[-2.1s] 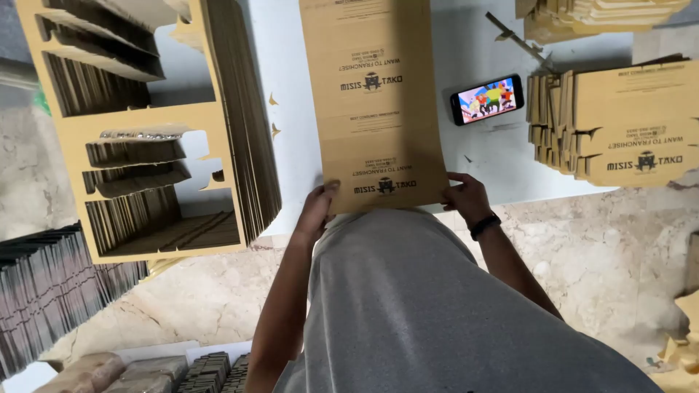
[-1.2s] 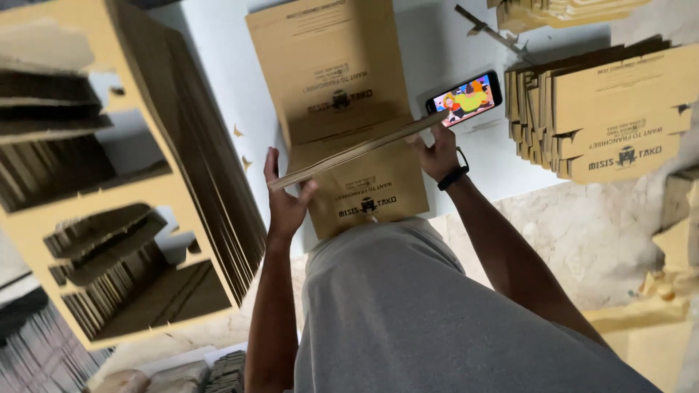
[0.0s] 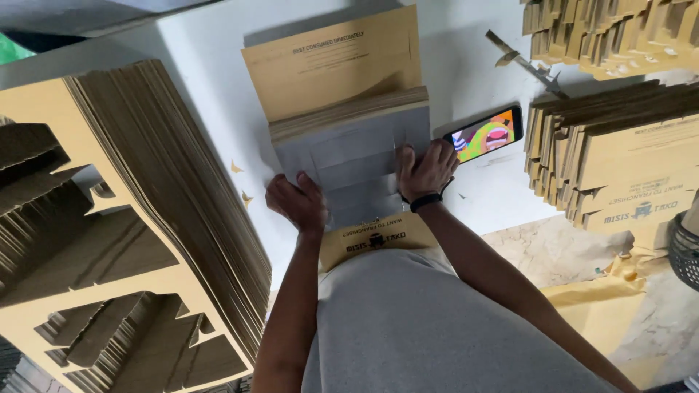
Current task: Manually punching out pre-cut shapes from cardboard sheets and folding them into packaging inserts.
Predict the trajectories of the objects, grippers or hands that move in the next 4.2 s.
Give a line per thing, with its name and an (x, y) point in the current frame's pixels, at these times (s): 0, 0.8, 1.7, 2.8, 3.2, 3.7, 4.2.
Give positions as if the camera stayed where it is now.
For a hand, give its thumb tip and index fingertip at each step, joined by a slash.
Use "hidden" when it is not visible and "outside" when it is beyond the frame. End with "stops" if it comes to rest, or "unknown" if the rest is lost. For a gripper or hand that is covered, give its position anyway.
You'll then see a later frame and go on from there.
stack of long printed cardboard sheets: (347, 136) (364, 178) (359, 178) (358, 167) (361, 169) (355, 160) (357, 160)
left hand: (302, 175)/(288, 176) (304, 259)/(287, 239) (331, 244)/(327, 252) (321, 241)/(320, 246) (318, 232)/(316, 240) (326, 235)/(318, 244) (334, 259)/(326, 262)
right hand: (405, 151)/(426, 147) (470, 237)/(448, 209) (389, 238)/(388, 227) (336, 246)/(345, 258) (325, 269)/(345, 272) (328, 250)/(344, 261) (342, 269)/(358, 272)

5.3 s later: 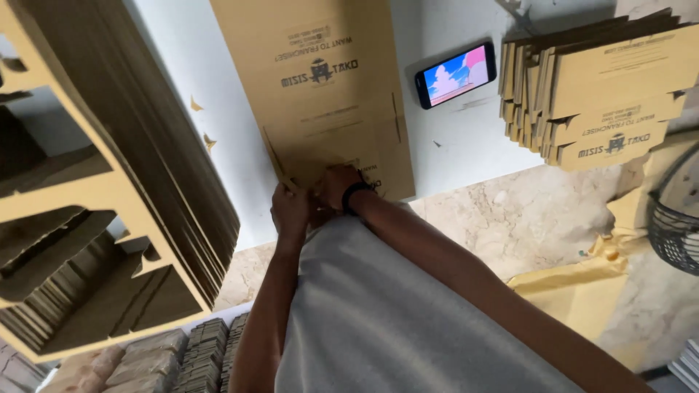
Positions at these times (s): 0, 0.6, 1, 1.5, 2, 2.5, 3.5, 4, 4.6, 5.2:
left hand: (305, 185)/(301, 186) (313, 191)/(307, 201) (310, 187)/(293, 191) (311, 206)/(287, 201) (392, 154)/(351, 98) (373, 136)/(334, 88) (399, 164)/(344, 109) (397, 158)/(343, 110) (390, 159)/(342, 110) (377, 158)/(345, 109)
right hand: (321, 194)/(328, 203) (324, 196)/(331, 203) (314, 197)/(328, 203) (416, 170)/(416, 170) (395, 176)/(403, 189) (378, 180)/(389, 191) (402, 163)/(402, 157) (395, 163)/(399, 156) (388, 155)/(401, 170) (378, 162)/(398, 177)

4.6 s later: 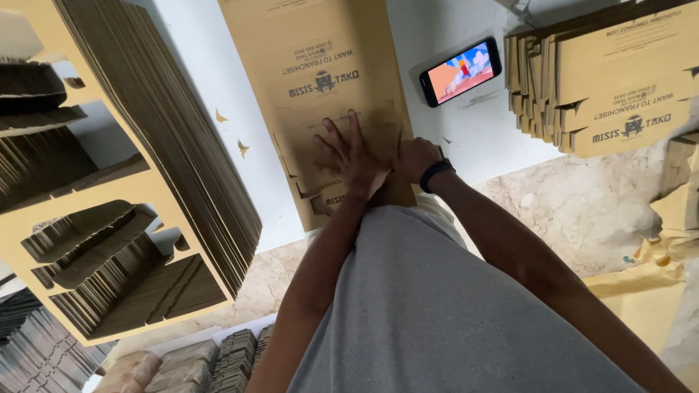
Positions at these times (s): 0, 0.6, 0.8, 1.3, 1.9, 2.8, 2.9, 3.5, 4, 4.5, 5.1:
left hand: (396, 156)/(348, 112) (384, 156)/(350, 110) (385, 158)/(351, 112) (390, 183)/(360, 123) (398, 172)/(361, 122) (388, 185)/(361, 122) (390, 184)/(361, 122) (389, 183)/(364, 124) (386, 181)/(363, 124) (383, 139)/(340, 108) (381, 141)/(340, 103)
right hand: (396, 153)/(410, 167) (386, 160)/(406, 174) (392, 158)/(405, 172) (405, 177)/(413, 186) (405, 184)/(412, 184) (399, 173)/(408, 165) (381, 166)/(397, 160) (411, 150)/(399, 167) (404, 154)/(397, 165) (396, 149)/(409, 145) (399, 133)/(390, 158)

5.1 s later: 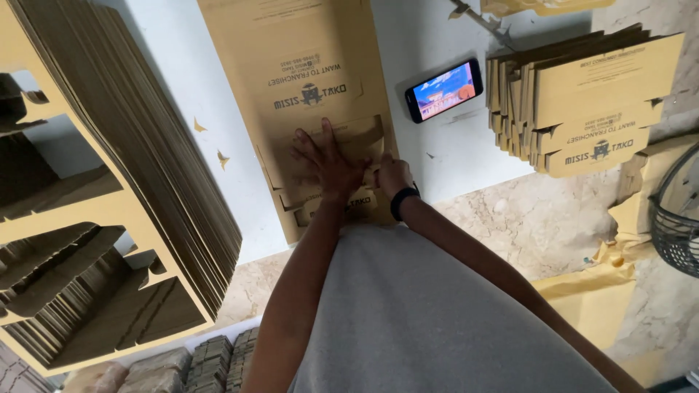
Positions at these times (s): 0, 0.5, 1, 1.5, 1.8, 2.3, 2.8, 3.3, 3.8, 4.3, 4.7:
left hand: (363, 159)/(323, 120) (366, 162)/(320, 121) (368, 161)/(320, 121) (366, 167)/(315, 122) (277, 194)/(261, 184) (284, 194)/(271, 191) (279, 185)/(270, 191) (277, 189)/(274, 212) (282, 189)/(272, 211) (281, 190)/(282, 210) (289, 196)/(286, 211)
right hand: (382, 152)/(372, 176) (385, 151)/(381, 167) (388, 147)/(381, 155) (388, 145)/(381, 150) (387, 154)/(383, 156) (387, 156)/(383, 150) (355, 169)/(353, 167) (279, 190)/(299, 199) (283, 208)/(301, 209) (293, 204)/(308, 212) (301, 197)/(310, 200)

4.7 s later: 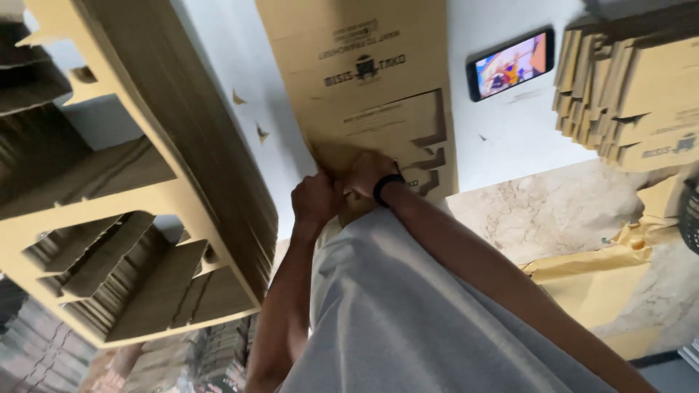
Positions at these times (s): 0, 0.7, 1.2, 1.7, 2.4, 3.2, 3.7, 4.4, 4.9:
left hand: (333, 180)/(329, 195) (332, 169)/(329, 192) (333, 174)/(323, 192) (334, 177)/(323, 190) (344, 166)/(333, 192) (291, 177)/(318, 185) (363, 213)/(342, 201) (364, 195)/(346, 186) (358, 209)/(349, 203)
right hand: (346, 182)/(355, 186) (349, 180)/(357, 183) (339, 185)/(354, 189) (342, 181)/(352, 188) (339, 181)/(352, 175) (404, 216)/(413, 220) (410, 172)/(410, 161) (402, 178)/(400, 174) (404, 171)/(403, 164)

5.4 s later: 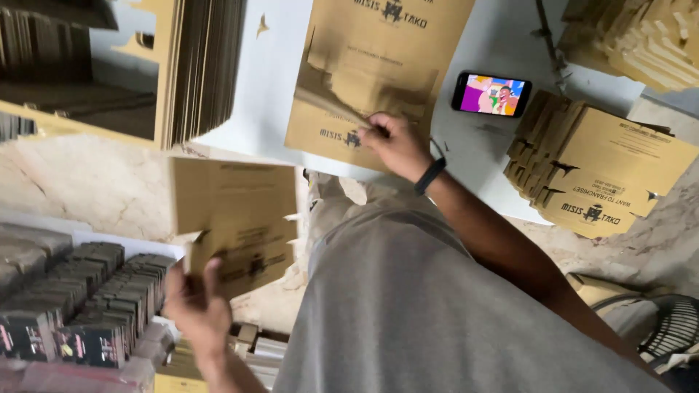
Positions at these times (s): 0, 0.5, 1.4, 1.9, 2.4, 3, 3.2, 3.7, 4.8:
stack of long printed cardboard sheets: (382, 44) (386, 27) (386, 27) (386, 27) (386, 23) (391, 25) (390, 30) stops
bunch of die-cut cardboard inserts: (235, 224) (289, 188) (603, 177) stops
left hand: (215, 262)/(200, 255) (268, 268)/(242, 261) (510, 198)/(503, 182) (351, 182)/(356, 151) (354, 164)/(351, 151) (362, 165)/(369, 149) (364, 164)/(374, 143) (356, 159)/(358, 148) (348, 165)/(353, 149)
right hand: (358, 131)/(360, 138) (430, 191)/(411, 145) (648, 225)/(671, 231) (435, 272)/(435, 269) (465, 227)/(462, 226) (398, 250)/(398, 250) (396, 245)/(398, 245) (379, 248)/(383, 243) (413, 229)/(414, 229)

